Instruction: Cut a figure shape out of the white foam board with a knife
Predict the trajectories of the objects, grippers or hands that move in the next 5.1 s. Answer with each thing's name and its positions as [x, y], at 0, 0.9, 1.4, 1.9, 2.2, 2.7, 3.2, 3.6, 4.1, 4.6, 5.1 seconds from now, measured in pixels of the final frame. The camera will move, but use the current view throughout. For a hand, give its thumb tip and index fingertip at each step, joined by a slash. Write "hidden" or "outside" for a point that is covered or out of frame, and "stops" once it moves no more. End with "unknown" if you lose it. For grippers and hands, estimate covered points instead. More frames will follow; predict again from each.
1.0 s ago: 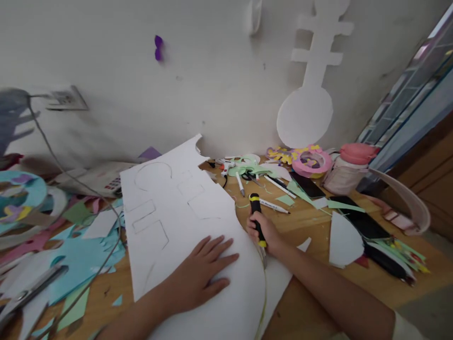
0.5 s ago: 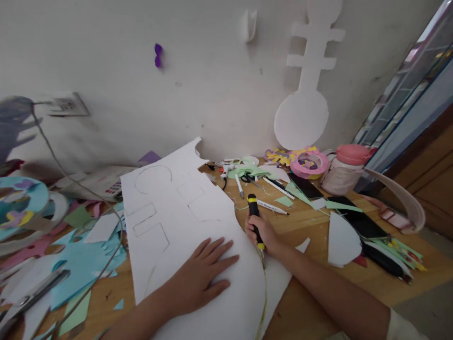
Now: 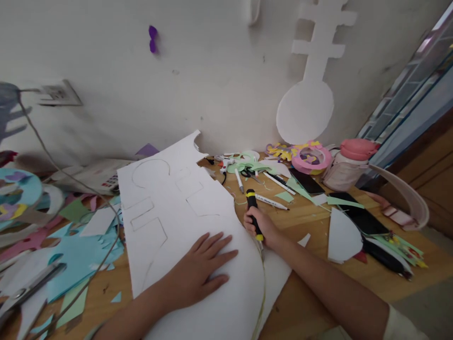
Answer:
black and yellow utility knife: [256, 220] [270, 222] [275, 244] [270, 244] [269, 245] [270, 246] [273, 242] [273, 242] [267, 240] stops
right hand: [247, 213]/[248, 212] [259, 210]/[262, 206] [263, 227]/[270, 228] [260, 230]/[266, 231] [257, 239]/[262, 234] [260, 233]/[264, 230] [266, 226]/[269, 225] [263, 227]/[267, 227] [256, 234]/[264, 230] [260, 224]/[264, 223] [255, 231]/[261, 225]

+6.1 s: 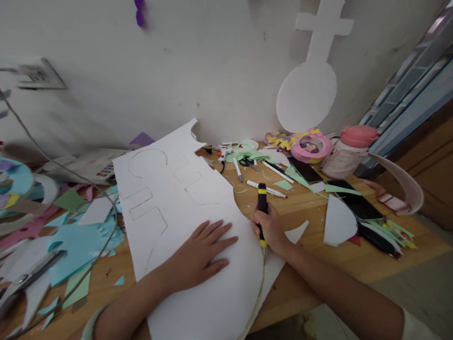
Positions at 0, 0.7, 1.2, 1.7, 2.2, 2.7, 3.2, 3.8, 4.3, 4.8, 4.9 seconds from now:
black and yellow utility knife: [263, 220] [265, 219] [261, 219] [262, 216] [262, 215] [260, 216] [265, 213] [286, 261] [280, 264] [284, 264] [287, 265]
right hand: [253, 216]/[258, 211] [256, 209]/[259, 210] [252, 210]/[254, 207] [253, 206]/[256, 206] [253, 206]/[256, 206] [248, 209]/[256, 209] [265, 198]/[269, 204] [267, 251]/[281, 243] [258, 254]/[275, 247] [266, 253]/[279, 248] [267, 256]/[281, 251]

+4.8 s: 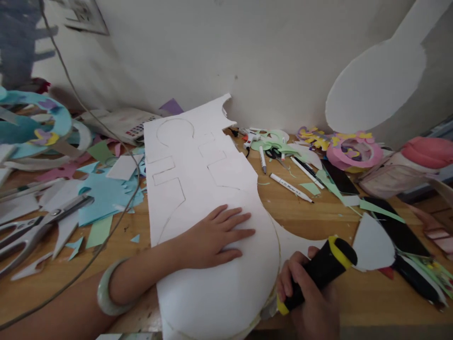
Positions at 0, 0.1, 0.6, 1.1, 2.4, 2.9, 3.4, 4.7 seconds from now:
black and yellow utility knife: [311, 279] [315, 281] [319, 278] [310, 274] [308, 265] [307, 264] [315, 260] [308, 252]
right hand: [292, 260]/[305, 258] [293, 264]/[308, 261] [295, 258]/[312, 259] [288, 255]/[306, 256] [287, 247]/[301, 248] [289, 244]/[303, 244] [297, 240]/[311, 242] [290, 234]/[305, 233]

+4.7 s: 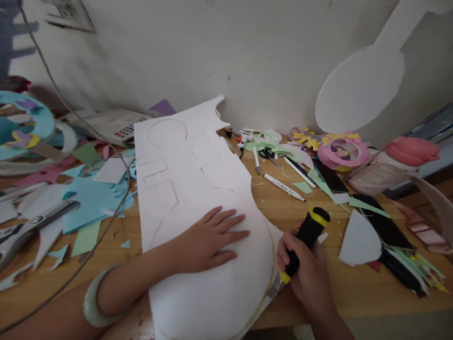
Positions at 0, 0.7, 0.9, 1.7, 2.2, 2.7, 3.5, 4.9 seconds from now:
black and yellow utility knife: [301, 249] [292, 245] [294, 240] [298, 239] [295, 238] [295, 238] [294, 236] [288, 272]
right hand: [283, 232]/[298, 231] [275, 227]/[287, 227] [280, 223]/[288, 226] [284, 224]/[294, 226] [281, 224]/[292, 227] [278, 226]/[291, 224] [278, 224]/[290, 222] [273, 252]/[285, 249]

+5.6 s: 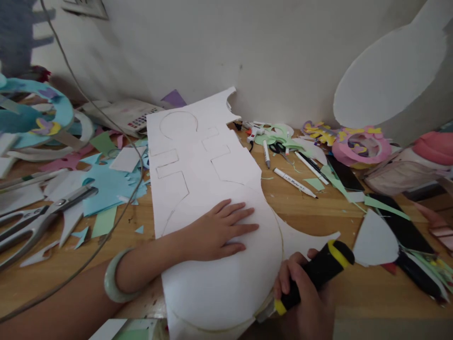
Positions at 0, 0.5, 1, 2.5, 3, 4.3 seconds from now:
black and yellow utility knife: [307, 281] [302, 272] [304, 270] [305, 267] [308, 263] [308, 260]
right hand: [291, 258]/[305, 253] [288, 253]/[300, 249] [290, 249]/[301, 244] [292, 246]/[304, 245] [294, 243]/[305, 242] [294, 238]/[306, 240]

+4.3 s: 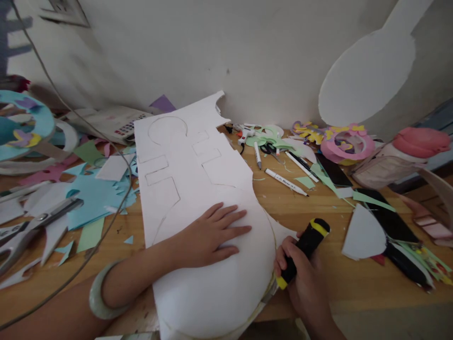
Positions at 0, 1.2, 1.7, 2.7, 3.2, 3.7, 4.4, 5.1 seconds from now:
black and yellow utility knife: [299, 258] [297, 290] [300, 292] [293, 278] [303, 290] [296, 274] [295, 270] [296, 270]
right hand: [284, 238]/[297, 238] [282, 271]/[299, 267] [278, 275]/[297, 273] [280, 259]/[292, 256] [278, 274]/[296, 273] [279, 259]/[292, 251] [279, 252]/[293, 250] [279, 252]/[295, 248]

